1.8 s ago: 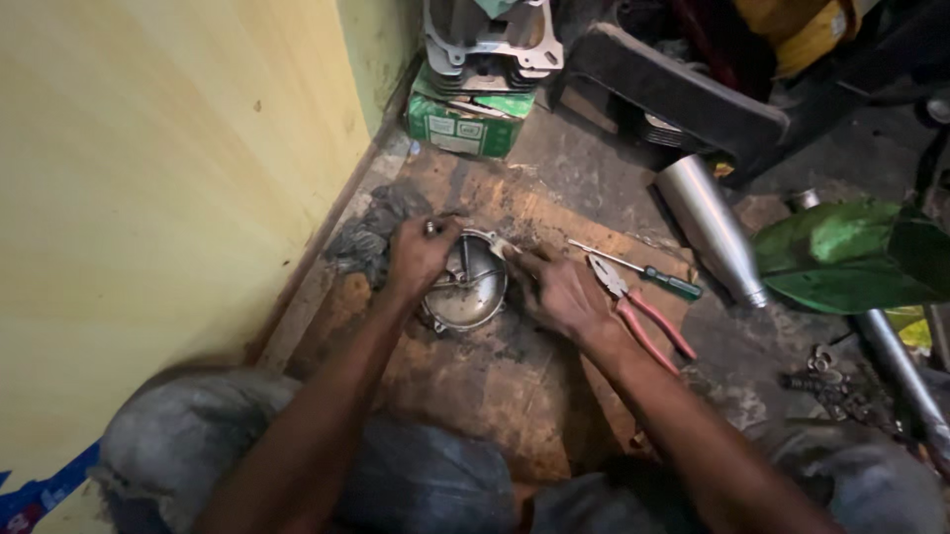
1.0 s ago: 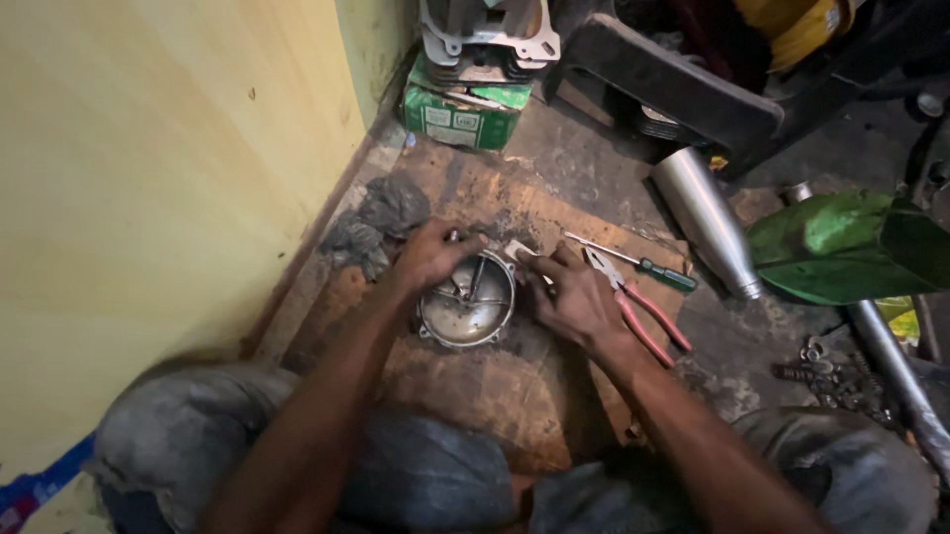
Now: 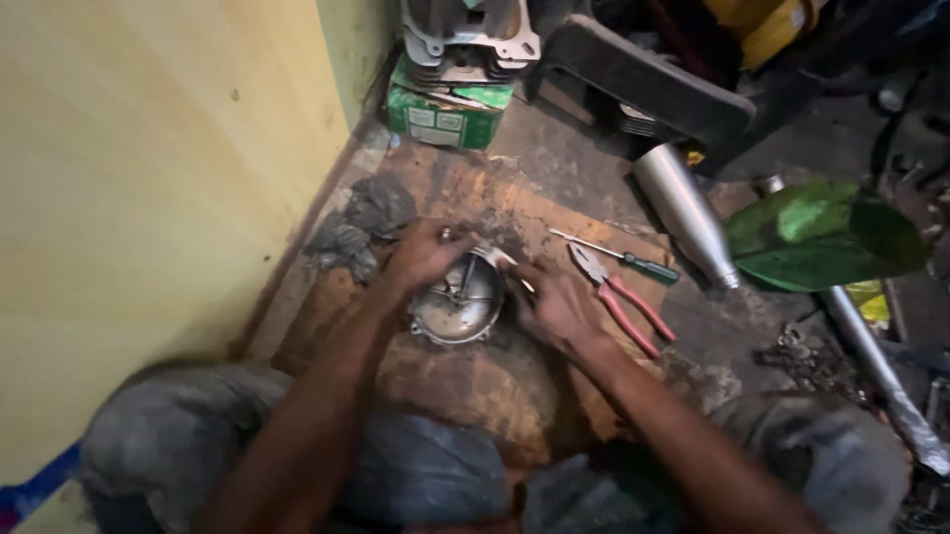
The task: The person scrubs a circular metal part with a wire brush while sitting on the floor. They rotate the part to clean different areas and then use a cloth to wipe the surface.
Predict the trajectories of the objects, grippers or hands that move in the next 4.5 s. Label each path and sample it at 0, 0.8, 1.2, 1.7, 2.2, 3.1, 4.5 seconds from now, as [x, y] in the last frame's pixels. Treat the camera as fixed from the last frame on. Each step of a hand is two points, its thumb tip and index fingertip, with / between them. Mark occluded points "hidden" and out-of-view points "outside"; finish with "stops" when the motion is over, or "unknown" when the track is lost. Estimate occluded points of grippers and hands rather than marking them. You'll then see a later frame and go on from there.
round metal engine cover: [457, 295] [447, 276] [445, 277] [447, 275] [449, 275] [451, 278] [445, 250]
flat steel scraper blade: [511, 270] [506, 278] [500, 303] hidden hidden hidden hidden
left hand: [474, 237]/[468, 227] [424, 209]/[413, 213] [419, 207]/[410, 213] [418, 206]/[410, 218] [419, 209]/[409, 228] [418, 209]/[409, 225] [400, 197]/[431, 211]
right hand: [513, 286]/[505, 265] [509, 279]/[505, 280] [510, 307]/[504, 310] [499, 353]/[500, 348] [499, 330]/[501, 330] [518, 316]/[527, 315] [516, 292]/[520, 293]

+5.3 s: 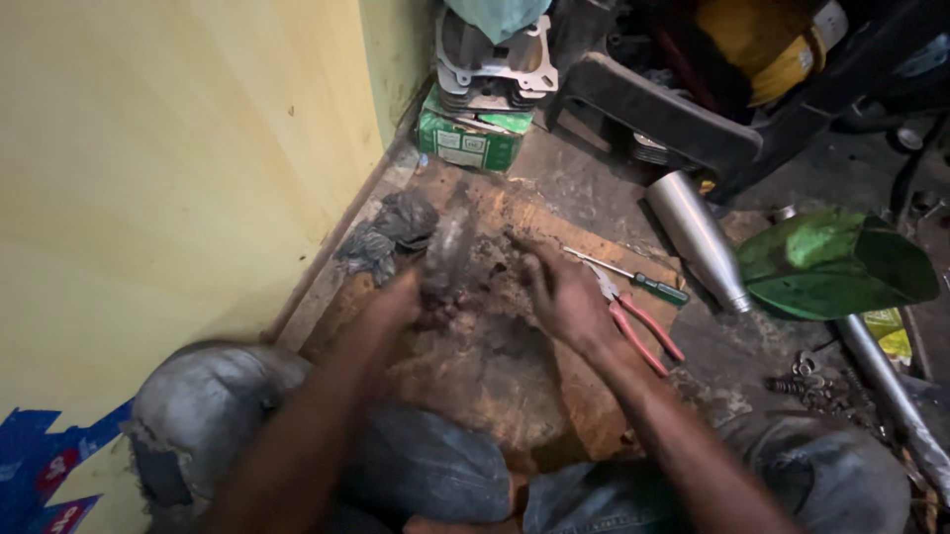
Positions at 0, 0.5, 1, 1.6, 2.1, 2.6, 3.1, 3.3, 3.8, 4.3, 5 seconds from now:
round metal engine cover: [448, 252] [465, 249] [482, 276] [480, 263] [396, 187] [430, 193] [414, 176] [405, 174] [429, 221] [503, 264] [480, 260]
flat steel scraper blade: [518, 242] [564, 241] [579, 247] [572, 247] [517, 279] [467, 308] [422, 335] [444, 311] [503, 246] [508, 250] [551, 234]
left hand: [433, 239]/[462, 268] [443, 222]/[435, 233] [458, 250]/[444, 247] [454, 233]/[434, 237] [353, 175]/[353, 184] [386, 174]/[387, 181] [381, 174]/[389, 170] [364, 167]/[388, 180] [410, 215]/[434, 237] [480, 232]/[472, 229] [474, 276]/[470, 245]
right hand: [526, 259]/[516, 236] [569, 251]/[570, 247] [583, 255]/[588, 244] [577, 259]/[582, 256] [435, 366]/[435, 353] [475, 340]/[462, 336] [457, 330]/[449, 326] [474, 243]/[472, 232] [521, 254]/[510, 236] [521, 255]/[523, 243] [616, 235]/[591, 206]

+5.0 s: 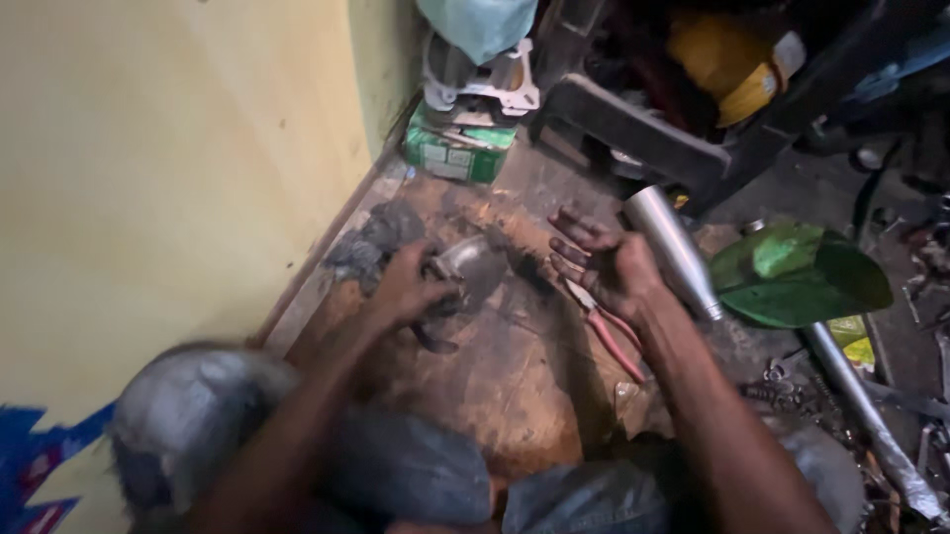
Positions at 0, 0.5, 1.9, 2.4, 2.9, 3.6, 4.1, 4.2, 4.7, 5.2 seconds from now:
round metal engine cover: [463, 273] [463, 283] [479, 283] [472, 286] [469, 287] [475, 283] stops
flat steel scraper blade: [531, 248] [562, 236] [540, 231] [545, 240] [573, 219] [539, 230] [574, 212] [549, 230] [575, 216] [540, 232]
left hand: [457, 288]/[453, 259] [486, 297]/[472, 266] [481, 283]/[472, 264] [475, 298]/[449, 283] [471, 310]/[452, 286] [481, 297]/[456, 277] [476, 303]/[453, 286] [477, 301]/[454, 282] [481, 299]/[456, 284] [476, 307]/[457, 281]
right hand: [592, 248]/[569, 221] [545, 234]/[538, 246] [505, 264]/[513, 260] [518, 254]/[522, 248] [541, 236]/[543, 244] [516, 262]/[515, 258] [535, 243]/[535, 247] [514, 262]/[520, 256] [532, 244]/[531, 249] [511, 272]/[522, 275]

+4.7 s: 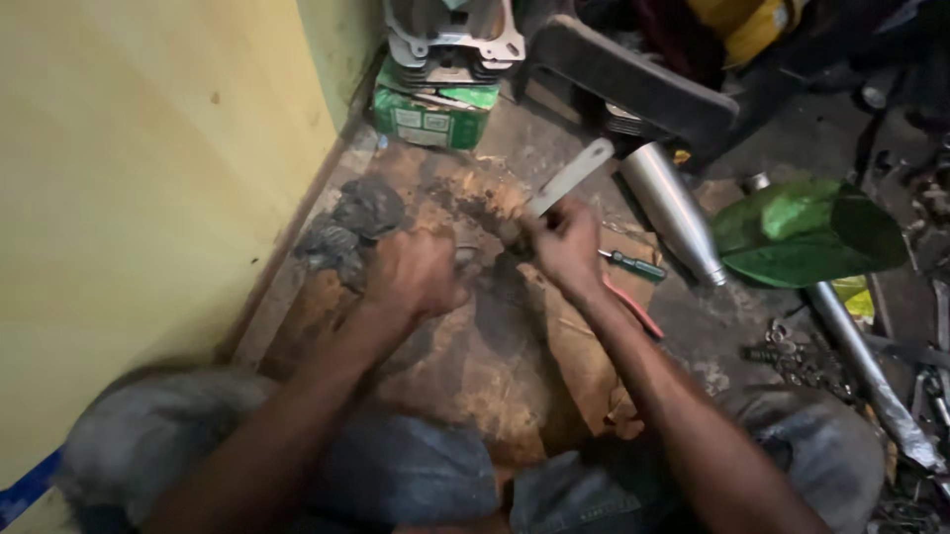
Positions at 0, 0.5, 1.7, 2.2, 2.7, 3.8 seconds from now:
flat steel scraper blade: [568, 178] [531, 197] [520, 211] [545, 209] [580, 175] [567, 171]
right hand: [523, 212]/[521, 217] [500, 243]/[513, 245] [489, 243]/[493, 243] [495, 235]/[512, 235] [531, 211]/[533, 214] [520, 205]/[523, 209]

